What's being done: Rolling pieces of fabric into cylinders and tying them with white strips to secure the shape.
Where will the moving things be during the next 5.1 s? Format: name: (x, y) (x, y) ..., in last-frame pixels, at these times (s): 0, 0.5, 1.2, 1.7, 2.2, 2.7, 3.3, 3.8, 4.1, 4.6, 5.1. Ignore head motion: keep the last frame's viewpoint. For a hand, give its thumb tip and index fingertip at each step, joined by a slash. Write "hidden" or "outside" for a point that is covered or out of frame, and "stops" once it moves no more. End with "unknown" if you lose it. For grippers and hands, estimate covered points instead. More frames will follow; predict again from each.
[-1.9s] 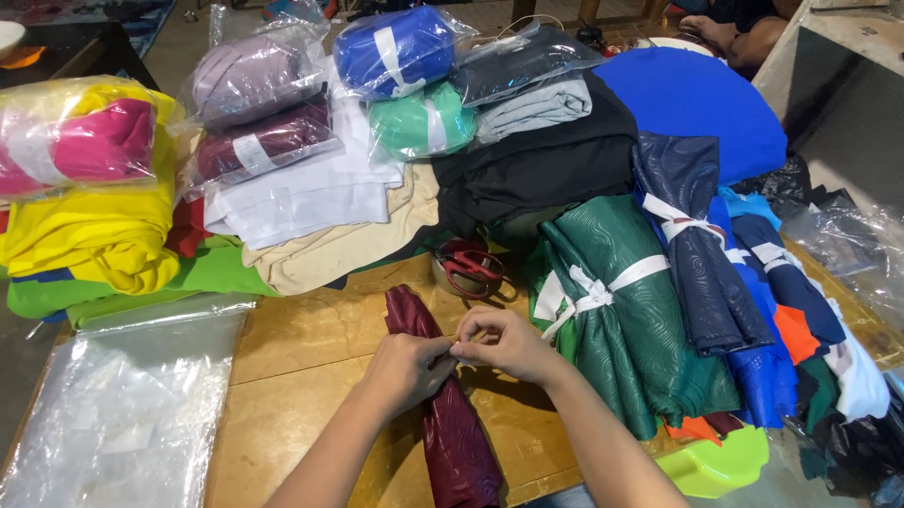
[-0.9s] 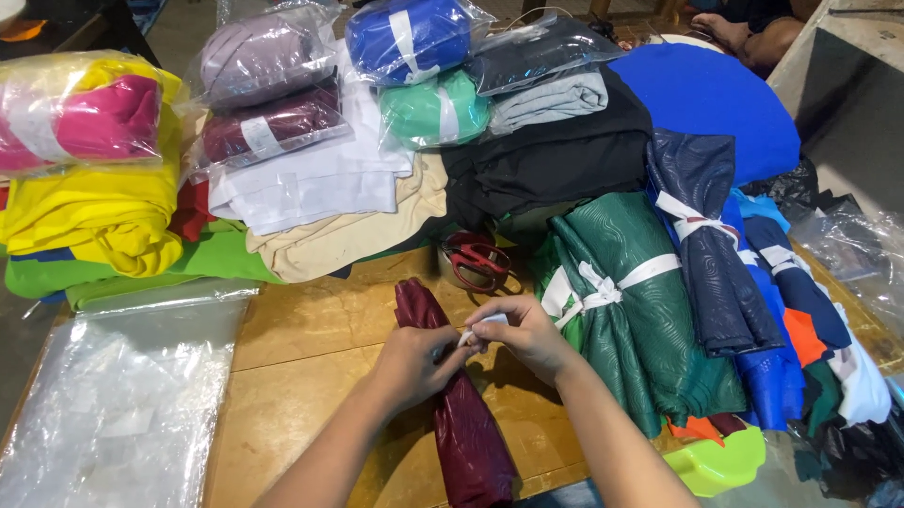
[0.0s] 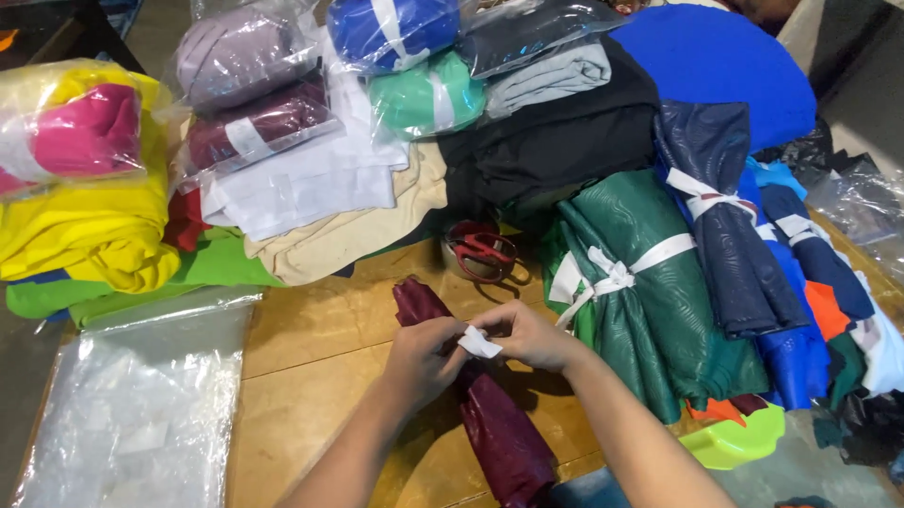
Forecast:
maroon fabric roll: (479, 389) (479, 365) (480, 360) (489, 365) (481, 375) (471, 379) (475, 374) (483, 368) (481, 368) stops
white fabric strip: (477, 341) (464, 314) (471, 309) (470, 314) (465, 323) (461, 325) (468, 319) (479, 316) (483, 324) stops
left hand: (473, 336)/(475, 336) (469, 333)/(457, 317) (460, 332)/(449, 330) (457, 320)/(456, 313) (460, 322)/(468, 314) (469, 321)/(473, 312) (454, 317)/(453, 290) (469, 324)/(467, 310) (479, 328)/(467, 301) (469, 329)/(468, 310) (469, 325)/(474, 322)
right hand: (467, 341)/(452, 332) (479, 310)/(470, 315) (476, 299)/(469, 305) (485, 294)/(488, 281) (469, 316)/(467, 307) (468, 334)/(456, 321) (471, 315)/(461, 312) (476, 308)/(474, 308) (471, 319)/(469, 309) (468, 332)/(469, 321) (475, 331)/(473, 321)

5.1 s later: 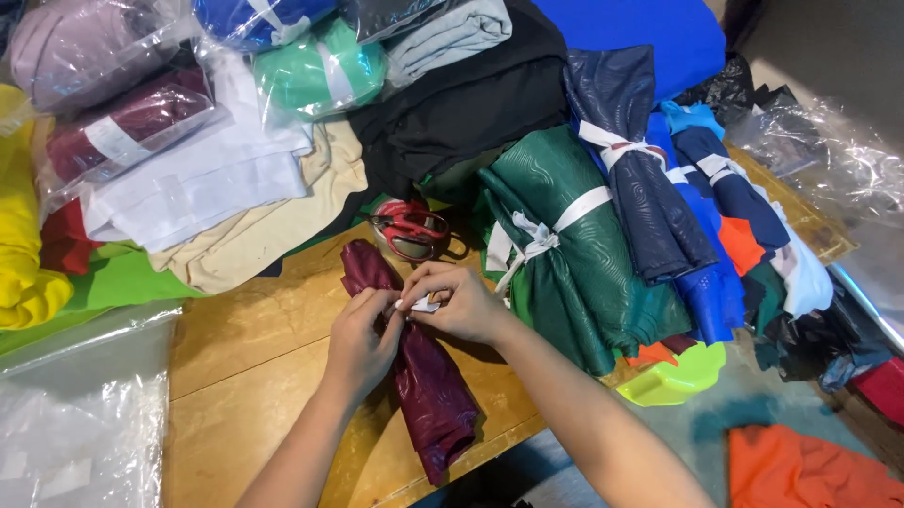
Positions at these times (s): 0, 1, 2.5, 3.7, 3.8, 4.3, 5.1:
white fabric strip: (417, 305) (415, 304) (400, 310) (395, 315) stops
left hand: (400, 309)/(405, 306) (399, 311)/(400, 307) (380, 304)/(392, 297) (361, 314)/(365, 334) (367, 311)/(357, 327) (383, 310)/(365, 313) (371, 308)/(359, 306)
right hand: (403, 315)/(398, 306) (406, 313)/(399, 304) (421, 307)/(407, 309) (434, 295)/(416, 303) (438, 288)/(420, 295) (402, 311)/(399, 304) (408, 311)/(400, 309)

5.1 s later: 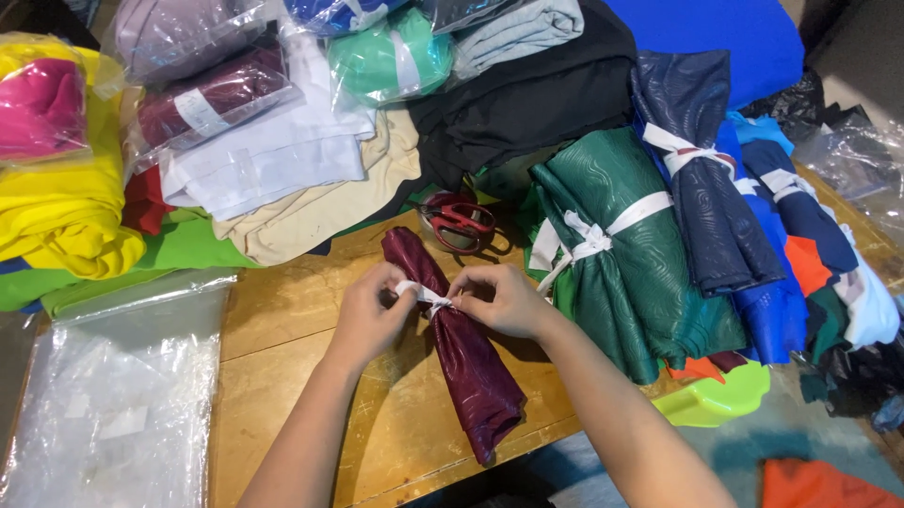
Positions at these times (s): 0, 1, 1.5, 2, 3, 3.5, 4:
maroon fabric roll: (455, 340) (461, 331) (467, 330) (476, 321) (496, 331) (622, 307) (658, 318)
white fabric strip: (436, 301) (456, 316) (460, 321) (458, 311) (489, 322) (645, 322) (671, 355)
left hand: (416, 294)/(406, 291) (462, 342)/(479, 279) (453, 346)/(473, 306) (421, 333)/(431, 306) (453, 332)/(440, 317) (538, 329)/(544, 297) (704, 279)/(705, 285)
right hand: (454, 299)/(447, 297) (468, 365)/(465, 320) (479, 384)/(483, 299) (515, 353)/(517, 301) (543, 359)/(548, 321) (671, 393)/(704, 362) (644, 395)/(687, 339)

